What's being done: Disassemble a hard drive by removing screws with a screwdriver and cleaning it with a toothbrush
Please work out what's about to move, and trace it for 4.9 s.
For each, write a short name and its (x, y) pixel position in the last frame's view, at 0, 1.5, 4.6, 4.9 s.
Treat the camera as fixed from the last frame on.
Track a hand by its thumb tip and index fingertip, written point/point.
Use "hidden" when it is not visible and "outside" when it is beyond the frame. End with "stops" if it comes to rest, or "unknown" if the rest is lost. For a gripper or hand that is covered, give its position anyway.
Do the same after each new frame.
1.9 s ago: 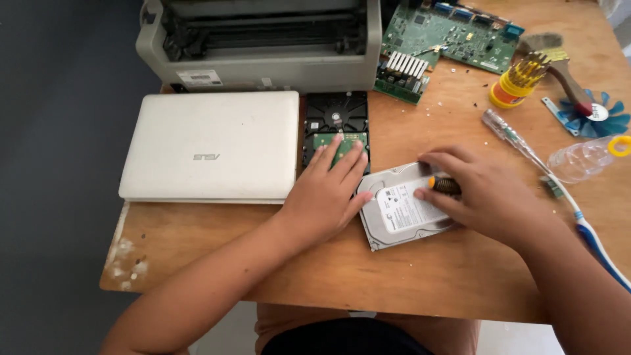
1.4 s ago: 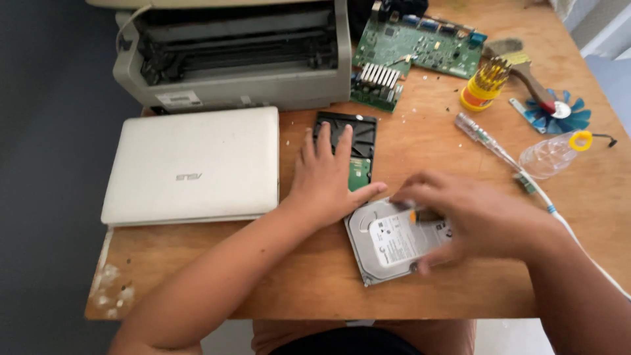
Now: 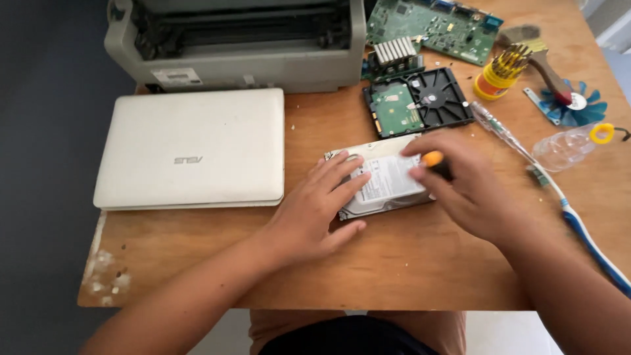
silver hard drive with white label: (383, 177) (377, 172) (381, 163) (382, 163)
black and orange screwdriver: (436, 165) (423, 180) (412, 192) (417, 195)
left hand: (363, 225)/(369, 177) (361, 218)/(367, 180) (274, 313)/(283, 298) (366, 245)/(373, 183)
right hand: (413, 169)/(408, 156) (396, 189)/(415, 146) (417, 213)/(436, 185) (424, 221)/(438, 194)

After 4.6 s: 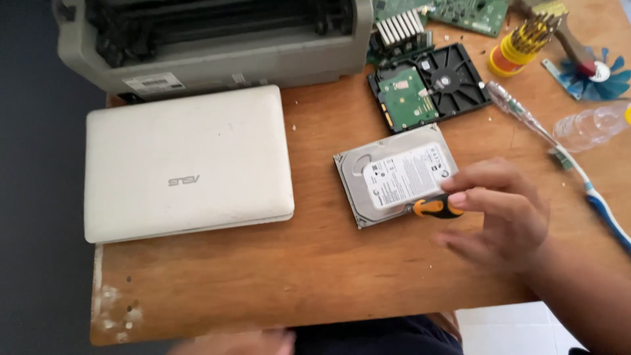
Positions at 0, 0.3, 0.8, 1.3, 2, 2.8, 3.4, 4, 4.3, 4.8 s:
silver hard drive with white label: (397, 176) (399, 176) (397, 173) (393, 177) (393, 183) (395, 183) (392, 181) (399, 182) (397, 189) (393, 191)
black hard drive with green circuit board: (429, 88) (429, 88) (429, 88) (429, 88) (429, 88) (429, 88) (429, 88) (429, 88) (429, 88) (417, 71)
black and orange screwdriver: (434, 207) (439, 210) (443, 207) (429, 199) (418, 202) (413, 206) hidden hidden hidden hidden
left hand: (299, 338)/(303, 313) (386, 260)/(390, 197) (384, 225)/(390, 176) (390, 222)/(391, 176) (408, 221)/(412, 193) (412, 228)/(418, 198) (372, 232)/(393, 176) (370, 231)/(386, 178) (383, 234)/(378, 167) (361, 246)/(390, 172)
right hand: (440, 228)/(461, 200) (449, 237)/(464, 210) (448, 226)/(470, 206) (449, 211)/(453, 197) (425, 212)/(411, 180) (429, 215)/(426, 200) (412, 223)/(406, 219) (461, 167)/(464, 168) (458, 144)/(461, 142) (432, 104)/(437, 88)

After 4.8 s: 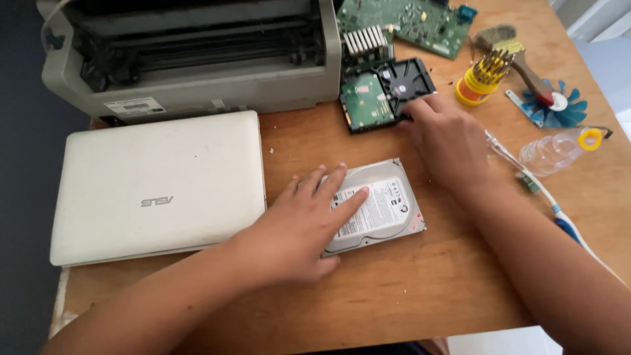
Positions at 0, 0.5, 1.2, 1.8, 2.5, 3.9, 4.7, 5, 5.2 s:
silver hard drive with white label: (367, 207) (375, 187) (370, 186) (368, 186) (359, 184) (357, 183) (360, 183) (358, 182) (353, 183)
black and orange screwdriver: hidden (459, 140) (382, 222) (367, 232) (368, 237) (359, 235) (370, 229) (385, 212) hidden
left hand: (337, 263)/(365, 189) (347, 263)/(354, 184) (344, 242)/(351, 193) (350, 255)/(356, 189) (368, 256)/(369, 224) (363, 250)/(361, 223) (362, 244)/(356, 225) (358, 254)/(356, 205) (323, 194)/(347, 170)
right hand: (404, 125)/(408, 111) (433, 147)/(474, 102) (376, 236)/(375, 200) (372, 248)/(371, 215) (371, 262)/(383, 227) (365, 249)/(367, 219) (363, 249)/(364, 212) (394, 231)/(382, 188) (377, 244)/(365, 241)

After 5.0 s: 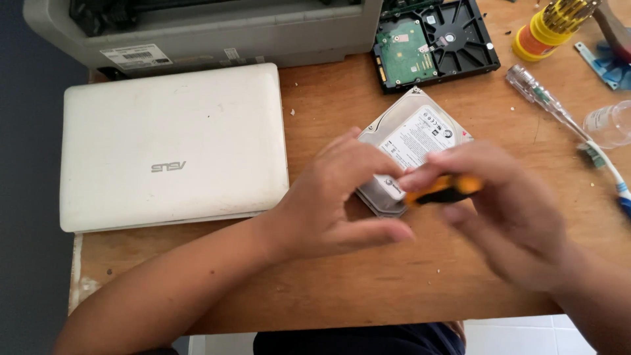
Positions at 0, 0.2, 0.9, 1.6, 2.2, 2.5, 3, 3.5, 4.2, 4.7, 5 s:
silver hard drive with white label: (406, 153) (404, 154) (414, 154) (380, 178) (352, 151) (355, 133) (356, 126) (376, 139) (368, 145) (368, 138) (371, 140)
black and orange screwdriver: (441, 190) hidden hidden (461, 186) (457, 179) (478, 157) (425, 162) (439, 148) (594, 109) (526, 109) (483, 135)
left hand: (404, 237)/(401, 179) (369, 166)/(394, 137) (379, 206)/(395, 177) (380, 194)/(362, 125) (344, 140)/(310, 71) (329, 137)/(302, 98) (319, 137)/(297, 121) (352, 168)/(305, 103) (365, 187)/(375, 143) (372, 179)/(380, 140) (373, 182)/(375, 144)
right hand: (450, 212)/(440, 161) (419, 224)/(405, 220) (394, 231)/(396, 222) (423, 203)/(443, 178) (404, 209)/(405, 140) (424, 180)/(420, 126) (378, 217)/(424, 100) (399, 207)/(417, 104) (544, 108)/(548, 73) (516, 108)/(538, 45) (461, 141)/(489, 75)

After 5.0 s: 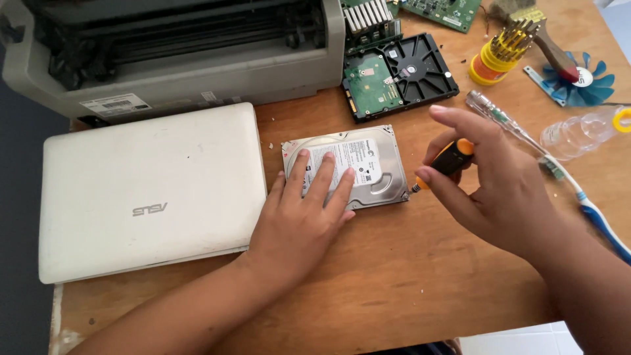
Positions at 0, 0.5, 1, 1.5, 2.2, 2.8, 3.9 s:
black and orange screwdriver: (443, 165) (442, 165) (438, 174) (441, 173) (431, 170) (434, 176) (431, 167)
right hand: (425, 169)/(440, 112) (423, 169)/(430, 120) (436, 177)/(424, 120) (438, 173)/(443, 135) (426, 177)/(436, 144) (423, 181)/(440, 149) (432, 169)/(447, 143)

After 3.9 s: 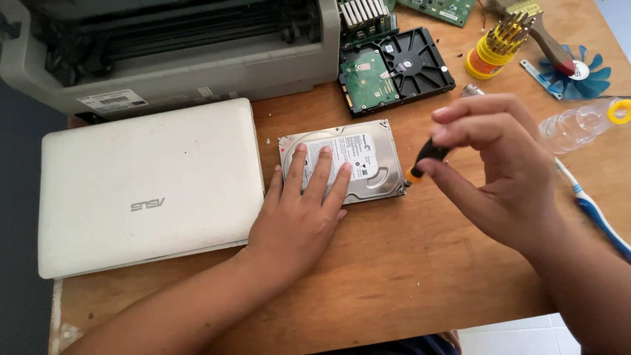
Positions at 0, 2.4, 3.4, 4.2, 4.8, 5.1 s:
silver hard drive with white label: (341, 165) (341, 167) (341, 170) (365, 181) stops
black and orange screwdriver: (427, 160) (419, 191) (422, 199) (465, 156) (425, 188) (424, 185)
left hand: (343, 207)/(347, 167) outside (327, 219)/(314, 154) (346, 241)/(334, 176) (352, 244)/(337, 177) (353, 245)/(338, 177)
right hand: (429, 162)/(443, 136) (414, 200)/(405, 184) (420, 205)/(406, 194) (461, 158)/(449, 125) (419, 200)/(407, 166) (411, 200)/(416, 165)

